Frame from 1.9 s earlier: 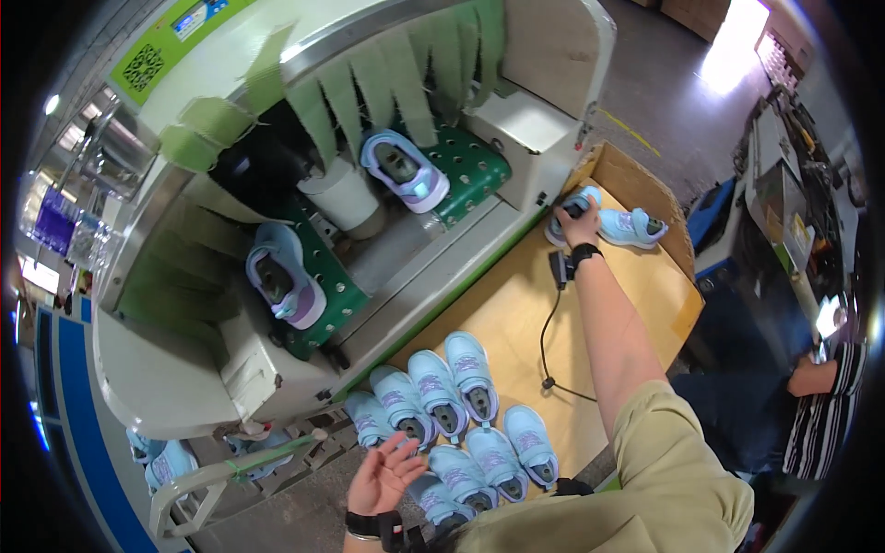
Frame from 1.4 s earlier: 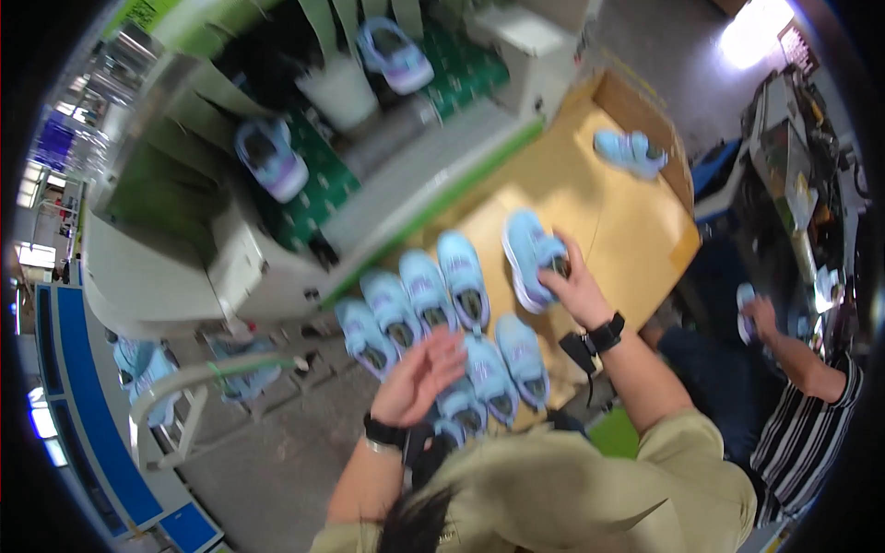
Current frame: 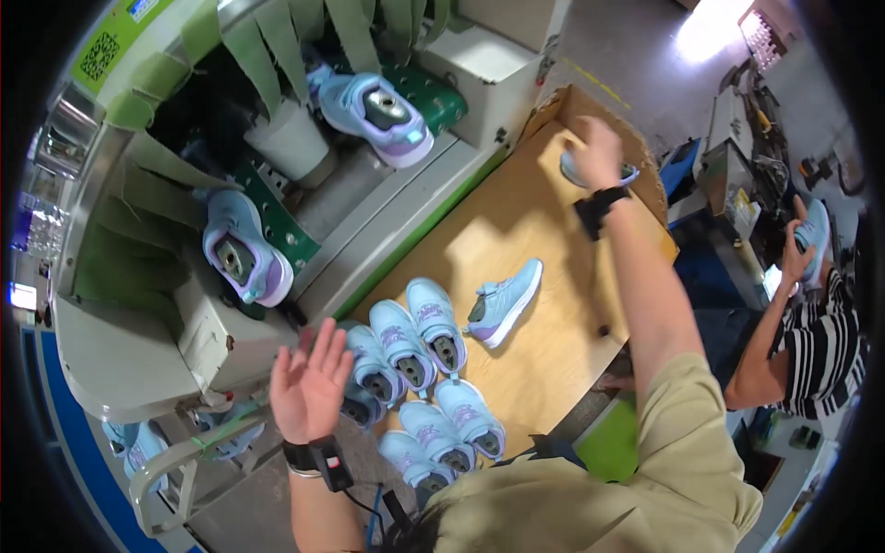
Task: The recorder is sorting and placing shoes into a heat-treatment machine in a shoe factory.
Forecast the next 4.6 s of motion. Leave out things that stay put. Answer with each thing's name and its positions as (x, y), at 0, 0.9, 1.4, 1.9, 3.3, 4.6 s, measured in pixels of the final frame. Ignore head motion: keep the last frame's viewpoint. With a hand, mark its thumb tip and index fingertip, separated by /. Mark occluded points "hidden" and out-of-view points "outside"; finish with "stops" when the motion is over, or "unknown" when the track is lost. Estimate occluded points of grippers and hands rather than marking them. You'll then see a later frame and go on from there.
light blue sneaker: (595, 169) (447, 388) (333, 381) (273, 276) (239, 225) (239, 225)
light blue sneaker: (436, 324) (436, 324) (444, 327) (445, 266) (386, 83) (386, 83)
light blue sneaker: (505, 303) (505, 303) (505, 303) (505, 303) (478, 216) (255, 281)
light blue sneaker: hidden hidden hidden hidden (457, 352) (438, 186)
left hand: (283, 345)/(312, 326) (419, 406)/(458, 380) (306, 396)/(350, 367) (258, 306)/(286, 273) (407, 384)/(429, 365) (285, 296)/(228, 273)
right hand: (567, 141)/(578, 123) (506, 403)/(500, 353) (453, 351)/(455, 305) (463, 308)/(480, 237) (505, 228)/(500, 184) (465, 225)/(483, 155)

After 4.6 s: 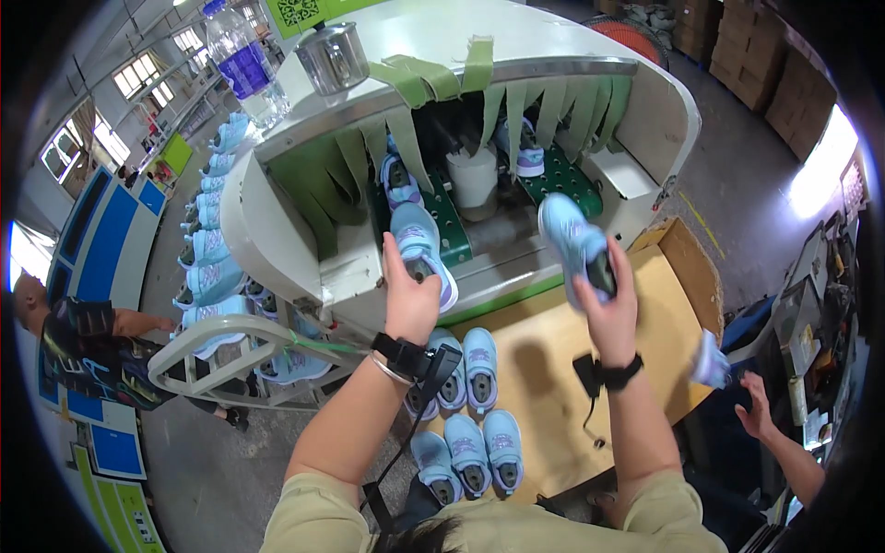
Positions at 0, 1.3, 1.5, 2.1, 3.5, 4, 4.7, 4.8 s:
light blue sneaker: (420, 253) (401, 216) (401, 216) (401, 216) hidden hidden hidden hidden
light blue sneaker: (578, 249) (530, 170) (530, 170) (530, 170) hidden hidden hidden hidden
light blue sneaker: hidden (593, 314) (636, 341) (421, 468) outside outside stops
left hand: (434, 276)/(393, 237) (352, 443)/(332, 402) (453, 467)/(440, 434) (386, 427)/(414, 423) outside/(299, 551) outside stops
right hand: (581, 284)/(608, 243) (580, 357)/(592, 323) (623, 352)/(654, 338) (466, 497)/(449, 463) (331, 541)/(336, 544) outside stops

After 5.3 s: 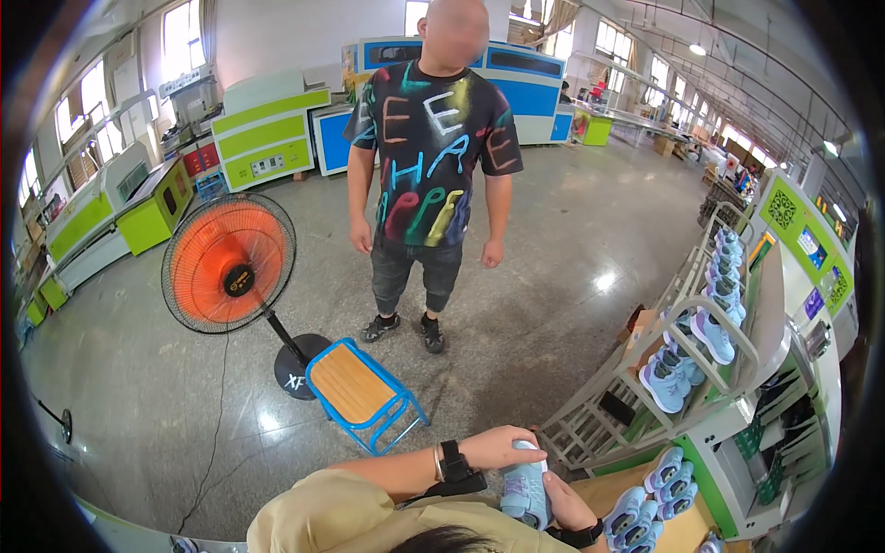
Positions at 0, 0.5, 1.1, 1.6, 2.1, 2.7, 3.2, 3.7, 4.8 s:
light blue sneaker: (524, 488) (525, 490) (521, 482) (530, 487) (529, 484) (526, 483) (517, 482) (527, 483) (646, 477)
left hand: (543, 457)/(537, 457) (537, 455)/(533, 456) (530, 447)/(524, 452) (543, 451)/(536, 456) (541, 448)/(533, 453) (538, 446)/(528, 451) (522, 444)/(511, 452) (536, 446)/(526, 453) (617, 465)/(616, 442)
right hand: (546, 474)/(526, 474) (567, 475)/(562, 453) (611, 457)/(579, 447) (639, 472)/(606, 448) (612, 472)/(573, 461) unknown

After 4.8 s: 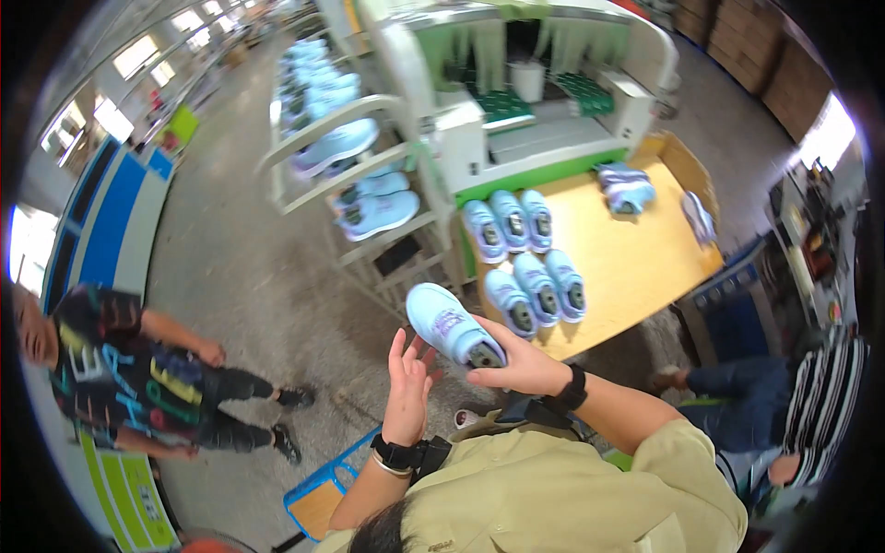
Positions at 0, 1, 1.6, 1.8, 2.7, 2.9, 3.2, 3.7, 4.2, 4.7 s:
light blue sneaker: (454, 328) (498, 303) (532, 150) (510, 84) (494, 79) (494, 79) (494, 79) (494, 79) hidden hidden
light blue sneaker: (536, 220) (542, 226) (590, 150) (618, 66) (583, 67) (583, 67) (583, 67) (583, 67) hidden hidden
light blue sneaker: hidden hidden hidden hidden (630, 284) (632, 299) (616, 299) (593, 246) (510, 273) (543, 139)
light blue sneaker: (566, 285) (566, 285) (566, 285) (566, 285) (566, 285) (566, 285) (566, 285) (566, 285) (574, 289) (582, 264)
left hand: (419, 360)/(401, 331) (503, 297)/(474, 288) (541, 163)/(514, 145) (523, 95)/(488, 80) (535, 306)/(518, 283) (541, 310)/(514, 282) (525, 309)/(492, 300) (576, 270)/(536, 236) (527, 279)/(489, 256) (553, 154)/(520, 127)
right hand: (472, 382)/(467, 321) (540, 242)/(541, 208) (603, 174)/(613, 151) (624, 98)/(638, 77) (633, 302)/(643, 279) (637, 314)/(643, 292) (618, 312)/(619, 281) (597, 246)/(596, 219) (572, 309)/(572, 272) (587, 290)/(590, 253)

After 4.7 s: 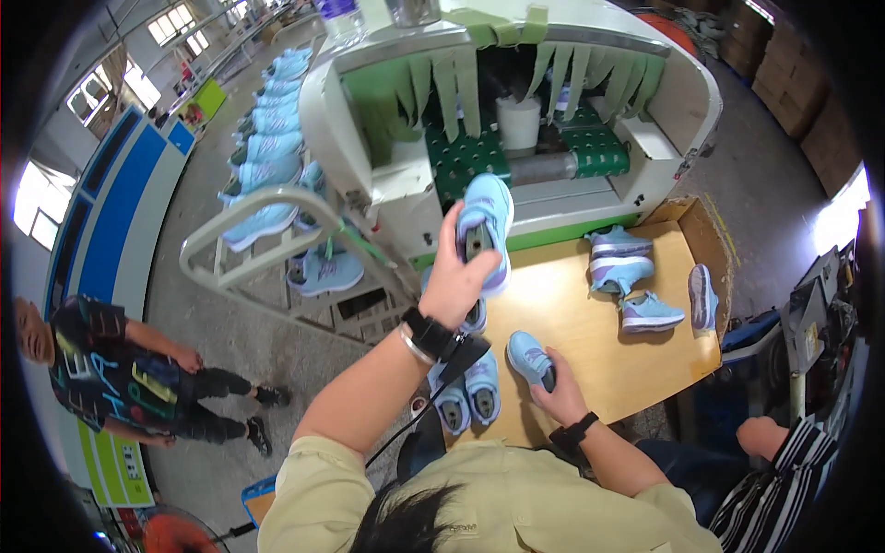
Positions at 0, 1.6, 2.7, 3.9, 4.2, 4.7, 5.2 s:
light blue sneaker: (484, 232) (452, 120) (452, 120) hidden hidden hidden hidden
light blue sneaker: (532, 362) (555, 105) (555, 105) hidden hidden hidden hidden
light blue sneaker: (650, 314) (476, 340) (418, 396) (463, 108) (413, 138) stops
light blue sneaker: (464, 299) (464, 299) (464, 299) (573, 110) (545, 127) stops
light blue sneaker: (619, 274) (619, 274) (520, 296) (522, 282) (534, 288) (391, 364) (400, 330)
light blue sneaker: (483, 386) (483, 386) (483, 386) (483, 386) (481, 384) (478, 380) (521, 375)
left hand: (496, 254)/(466, 204) (499, 382)/(467, 332) (438, 399)/(413, 363) (484, 145)/(444, 124) (506, 309)/(493, 278) (436, 369)/(401, 343) (424, 361)/(404, 313)
right hand: (534, 388)/(546, 351) (519, 378)/(520, 342) (480, 300)/(491, 266) (593, 135)/(610, 115) (531, 318)/(545, 281) (486, 390)/(488, 345) (532, 401)/(536, 364)

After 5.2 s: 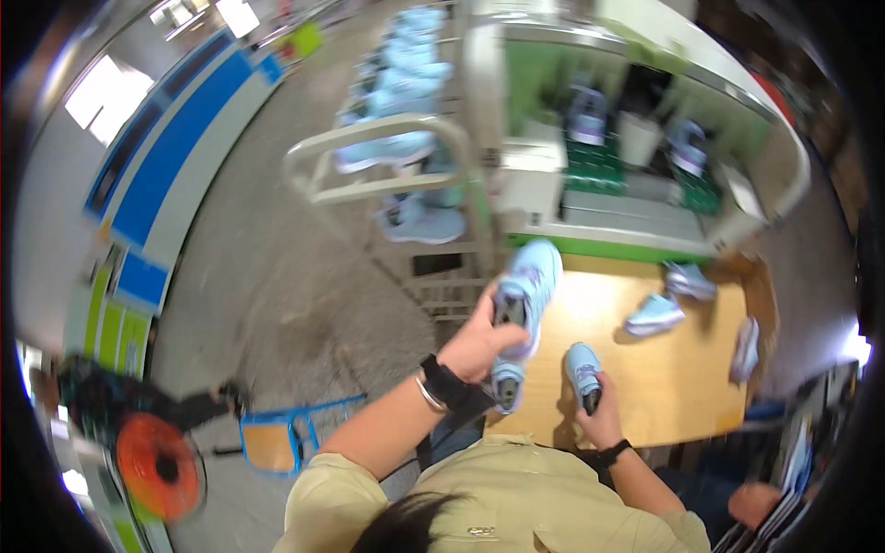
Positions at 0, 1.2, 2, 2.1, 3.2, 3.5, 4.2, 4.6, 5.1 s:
light blue sneaker: (526, 290) (610, 143) (610, 143) (610, 143) (610, 143) hidden hidden hidden hidden
light blue sneaker: (585, 376) (711, 172) (711, 172) (711, 172) (711, 172) (711, 172) hidden hidden hidden
light blue sneaker: (653, 317) (653, 317) (655, 379) (643, 388) (578, 361) stops
light blue sneaker: hidden (625, 307) (625, 307) (625, 307) (615, 359) (603, 379) stops
light blue sneaker: hidden hidden hidden hidden hidden hidden (648, 356) (621, 379) (622, 386)
left hand: (526, 329)/(514, 280) (469, 325)/(459, 295) (511, 395)/(493, 367) (513, 395)/(495, 367) (571, 393)/(579, 359) (557, 396)/(573, 362) stops
right hand: (582, 405)/(599, 370) (725, 275)/(749, 273) (649, 394)/(673, 376) (630, 406)/(656, 387) (598, 386)/(607, 363) (643, 378)/(656, 372) (664, 368)/(662, 348) (611, 399)/(624, 381) (737, 366)/(743, 387)

